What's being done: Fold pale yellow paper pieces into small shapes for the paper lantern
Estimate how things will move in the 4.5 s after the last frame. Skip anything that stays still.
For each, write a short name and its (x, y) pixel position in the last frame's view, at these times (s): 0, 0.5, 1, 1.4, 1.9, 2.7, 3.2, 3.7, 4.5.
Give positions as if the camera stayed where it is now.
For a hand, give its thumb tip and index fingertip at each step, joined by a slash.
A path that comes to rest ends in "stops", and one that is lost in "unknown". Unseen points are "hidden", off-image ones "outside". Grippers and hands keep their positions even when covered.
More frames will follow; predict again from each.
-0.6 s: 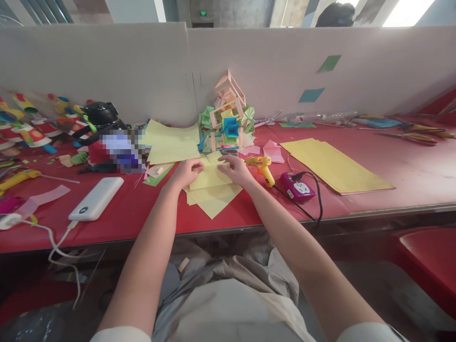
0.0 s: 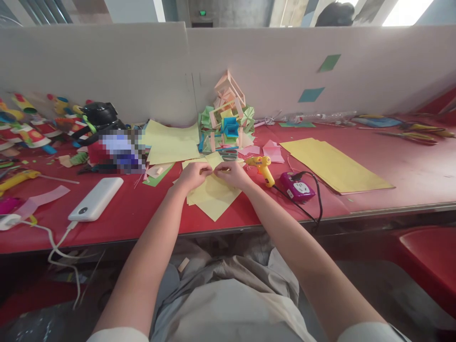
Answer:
small pale yellow paper piece: (212, 179) (208, 178) (206, 175) (210, 178) (207, 171) (208, 167) (209, 171) (210, 174) (205, 159)
left hand: (210, 172)/(213, 174) (201, 169)/(202, 171) (198, 167)/(199, 169) (208, 169)/(210, 169) (193, 168)/(193, 168) (196, 163)/(199, 154) (207, 164)/(209, 166) (208, 165)/(208, 170) (198, 154)/(198, 158)
right hand: (216, 172)/(214, 173) (220, 171)/(217, 173) (217, 167)/(216, 166) (214, 170)/(210, 172) (221, 163)/(217, 165) (220, 162)/(217, 163) (218, 163)/(216, 164) (219, 167)/(215, 168) (217, 160)/(217, 162)

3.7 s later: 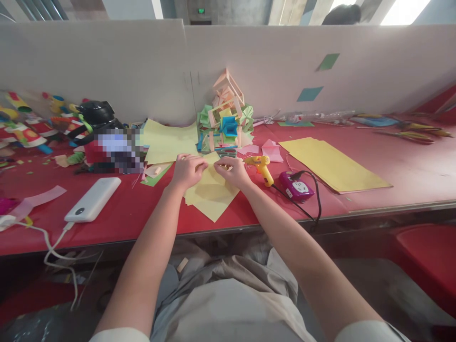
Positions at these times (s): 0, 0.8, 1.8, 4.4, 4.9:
small pale yellow paper piece: (209, 173) (204, 158) (211, 166) stops
left hand: (206, 164)/(207, 169) (196, 154)/(196, 157) (209, 160)/(203, 161) (153, 144)/(162, 145) (211, 161)/(208, 161)

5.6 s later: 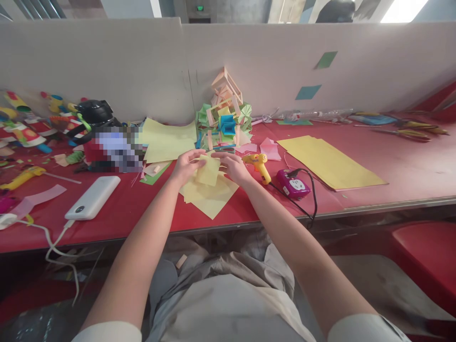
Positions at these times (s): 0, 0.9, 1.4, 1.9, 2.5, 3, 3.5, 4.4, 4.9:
left hand: (209, 161)/(206, 154) (210, 166)/(208, 159) (210, 163)/(208, 160) (211, 164)/(209, 162) (212, 167)/(210, 164) (212, 168)/(209, 164) (206, 166)/(209, 158) stops
right hand: (218, 159)/(212, 156) (213, 164)/(214, 158) (213, 164)/(214, 159) (212, 163)/(213, 161) (210, 166)/(213, 162) (210, 169)/(213, 163) (214, 164)/(217, 159) unknown

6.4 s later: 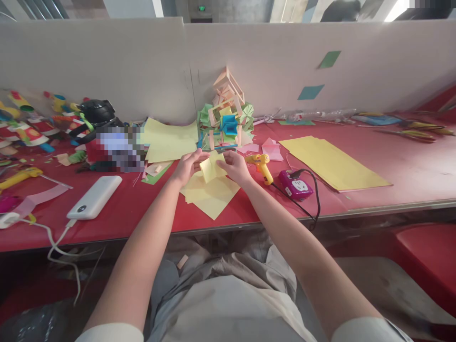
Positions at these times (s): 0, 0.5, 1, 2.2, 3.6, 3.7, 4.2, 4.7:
small pale yellow paper piece: (212, 167) (213, 167) (212, 168) (213, 168) (207, 178) (206, 178) (207, 177) (211, 172)
left hand: (204, 152)/(210, 156) (213, 162)/(210, 158) stops
right hand: (215, 161)/(219, 159) (214, 160)/(218, 160) (214, 162)/(218, 160) (219, 154)/(220, 162) (210, 168)/(213, 172) (210, 167)/(214, 172) (211, 165)/(216, 172) (218, 158)/(219, 166)

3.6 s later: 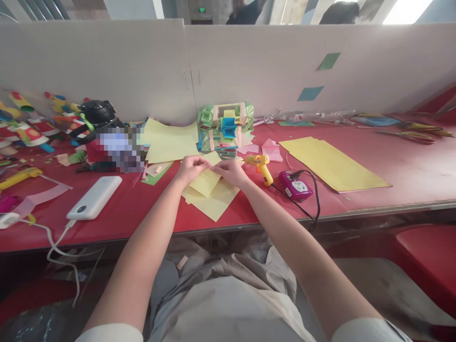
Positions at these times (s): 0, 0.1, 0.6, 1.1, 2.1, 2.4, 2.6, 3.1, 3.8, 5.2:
small pale yellow paper piece: (207, 179) (206, 178) (207, 178) (211, 172) (214, 165) (215, 165) (215, 166) (215, 169) (214, 174) (211, 167)
right hand: (210, 169)/(213, 173) (210, 168)/(214, 173) (211, 166)/(216, 173) (218, 159)/(219, 166) (214, 168)/(216, 166) (218, 157)/(216, 164) (216, 161)/(215, 162) (216, 163)/(215, 163) (213, 163)/(214, 168) (216, 161)/(216, 168)

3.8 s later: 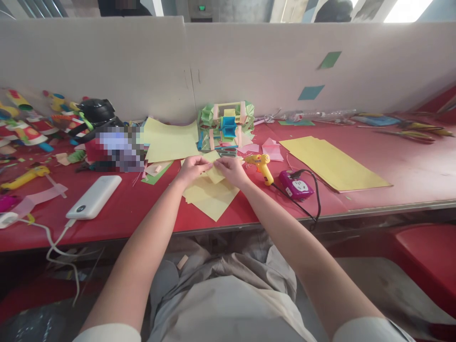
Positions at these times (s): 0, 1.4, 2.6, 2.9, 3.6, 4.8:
small pale yellow paper piece: (214, 173) (211, 166) (213, 162) (211, 163) stops
left hand: (215, 164)/(209, 167) (212, 158)/(209, 161) (216, 164)/(208, 167) (214, 162)/(205, 165) (211, 158)/(206, 162) (210, 162)/(210, 155)
right hand: (213, 162)/(214, 168) (217, 161)/(216, 167) (221, 155)/(220, 163) (216, 158)/(217, 164) (213, 161)/(217, 168) (210, 166)/(211, 162)

